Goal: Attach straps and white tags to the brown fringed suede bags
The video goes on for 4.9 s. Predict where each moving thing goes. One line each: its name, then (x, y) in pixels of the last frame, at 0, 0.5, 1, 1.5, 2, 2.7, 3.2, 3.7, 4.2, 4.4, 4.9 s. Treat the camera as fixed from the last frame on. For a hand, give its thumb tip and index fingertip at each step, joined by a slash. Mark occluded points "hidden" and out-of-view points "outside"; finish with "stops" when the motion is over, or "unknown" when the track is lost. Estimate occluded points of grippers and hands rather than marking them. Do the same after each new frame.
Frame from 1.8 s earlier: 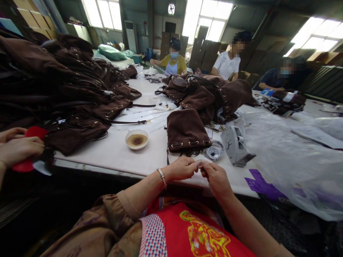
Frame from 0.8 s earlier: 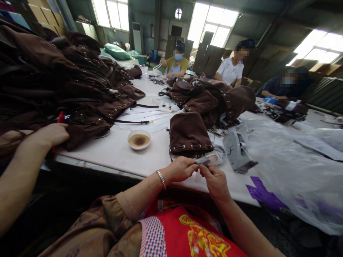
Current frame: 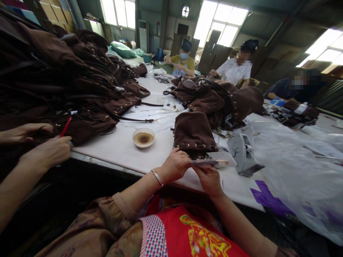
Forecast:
plastic-wrapped brown strap: (207, 163) (202, 171) (185, 189) (185, 186) (179, 170) (189, 169) (185, 170) (182, 169) (183, 170) (184, 170) (186, 168)
left hand: (191, 166)/(191, 167) (178, 159)/(179, 163) (175, 174)/(180, 171) (175, 156)/(176, 158) (171, 146)/(172, 144) (181, 172)/(180, 172) (179, 179)/(182, 180) (174, 170)/(177, 171) (175, 168)/(179, 167) (176, 169)/(179, 168) (178, 169)/(179, 171)
right hand: (194, 167)/(193, 164) (190, 166)/(188, 163) (183, 168)/(180, 169) (187, 166)/(185, 164) (179, 185)/(181, 169) (192, 170)/(193, 177) (187, 168)/(192, 171) (190, 170)/(185, 163) (188, 171)/(180, 167) (189, 171)/(181, 168) (194, 168)/(191, 163)

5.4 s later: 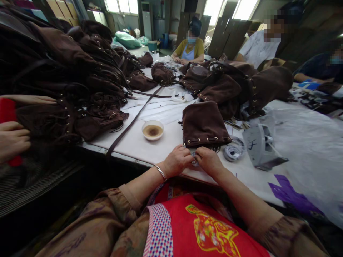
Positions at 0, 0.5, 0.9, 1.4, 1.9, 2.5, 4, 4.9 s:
left hand: (193, 162)/(191, 161) (188, 163)/(189, 160) (187, 158)/(195, 158) (192, 155)/(193, 158) (194, 158)/(192, 158) (197, 156)/(193, 157) (187, 152)/(191, 151) (189, 153)/(190, 153)
right hand: (196, 155)/(197, 158) (196, 155)/(196, 157) (199, 154)/(198, 156) (199, 154)/(199, 158) (201, 161)/(199, 154) (199, 161)/(199, 161) (196, 157)/(195, 158) (200, 156)/(198, 154)

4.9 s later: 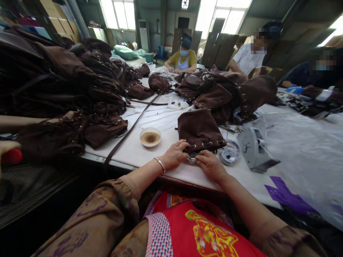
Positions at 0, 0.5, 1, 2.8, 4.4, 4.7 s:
plastic-wrapped brown strap: (191, 159) (192, 163) (196, 164) (196, 162) stops
brown fringed suede bag: (200, 131) (196, 130) (196, 131) (193, 133) stops
left hand: (186, 158)/(187, 159) (190, 163)/(190, 162) (191, 165)/(193, 165) (189, 162)/(192, 164) stops
right hand: (197, 161)/(195, 159) (192, 164)/(193, 164) (202, 158)/(198, 158) (231, 134)/(228, 132) (227, 137)/(224, 136) unknown

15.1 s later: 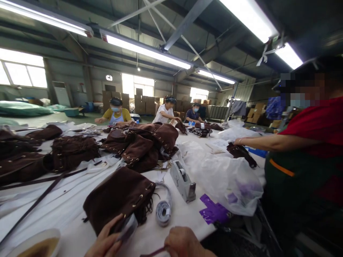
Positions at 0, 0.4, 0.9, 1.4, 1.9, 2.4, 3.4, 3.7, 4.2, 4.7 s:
plastic-wrapped brown strap: (128, 230) (117, 209) (123, 212) (131, 216) (132, 219) (134, 233) (138, 238) (139, 237) (136, 235) (132, 231)
small paper tag strip: (156, 252) (137, 218) (134, 219) (121, 212) (122, 212) (133, 225) hidden hidden hidden hidden
left hand: (122, 234)/(126, 231) (114, 213)/(118, 213) (120, 219)/(126, 218) (126, 226)/(126, 236) (128, 225)/(127, 238) (135, 239)/(137, 243) (141, 242)/(139, 247) (141, 243)/(140, 245) (140, 240)/(139, 240) (136, 236)/(133, 248)
right hand: (167, 247)/(170, 252) (150, 224)/(151, 232) (136, 220)/(139, 225) (133, 224)/(137, 229) (141, 241)/(128, 240) (134, 227)/(134, 230) (135, 230)/(138, 235) (136, 231)/(135, 234) (135, 230)/(141, 235) (139, 235)/(131, 229)

